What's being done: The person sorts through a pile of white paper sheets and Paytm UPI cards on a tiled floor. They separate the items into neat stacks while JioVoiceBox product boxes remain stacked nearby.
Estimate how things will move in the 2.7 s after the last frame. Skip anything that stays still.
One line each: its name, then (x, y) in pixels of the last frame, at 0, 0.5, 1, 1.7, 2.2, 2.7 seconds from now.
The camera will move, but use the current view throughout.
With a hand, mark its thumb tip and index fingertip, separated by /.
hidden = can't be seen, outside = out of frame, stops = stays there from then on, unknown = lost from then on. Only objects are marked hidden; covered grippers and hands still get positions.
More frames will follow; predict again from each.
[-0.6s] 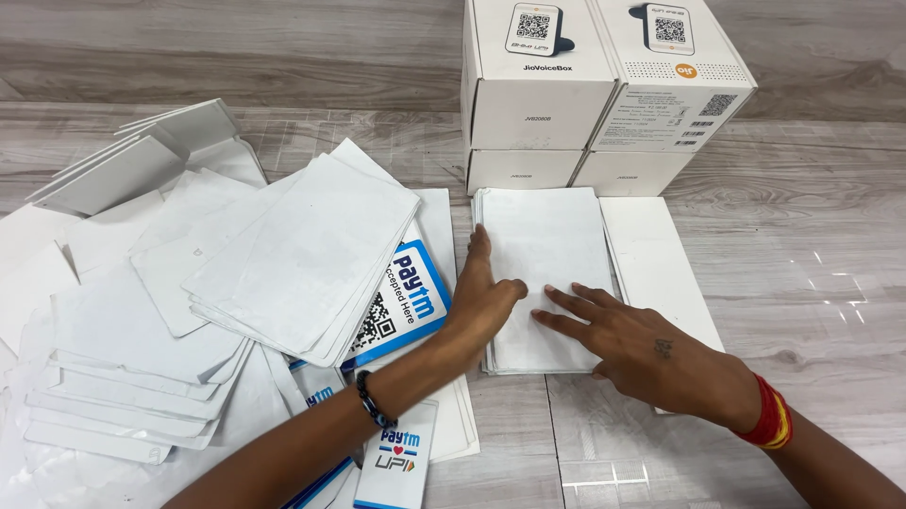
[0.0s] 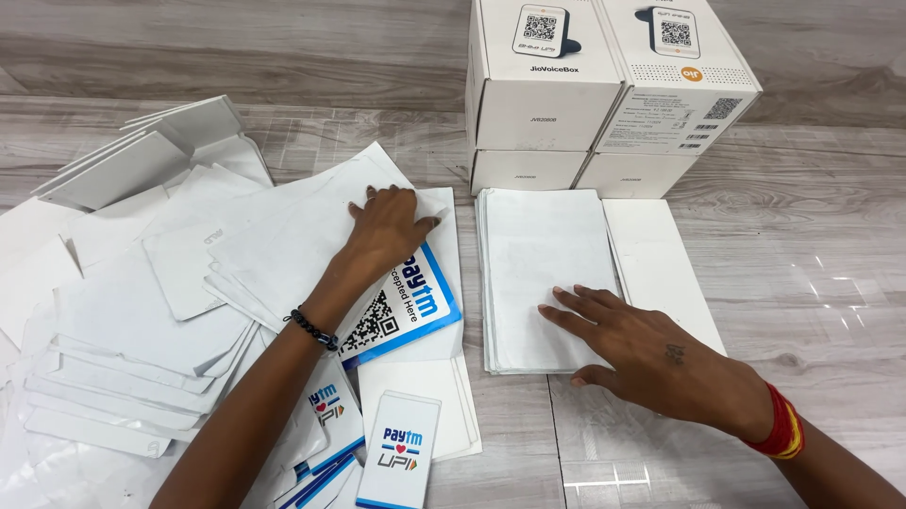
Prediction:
white paper sheet: (311, 243) (341, 248) (572, 286) (565, 283) (555, 293) (545, 282)
left hand: (435, 223)/(409, 221) (420, 229)/(428, 231) (488, 268)/(541, 225) (458, 274)/(469, 223) (475, 282)/(470, 271) (490, 292)/(475, 256)
right hand: (578, 384)/(540, 311) (558, 337)/(562, 235) (663, 277)/(622, 261) (608, 351)/(552, 325) (601, 355)/(529, 350) (576, 395)/(518, 321)

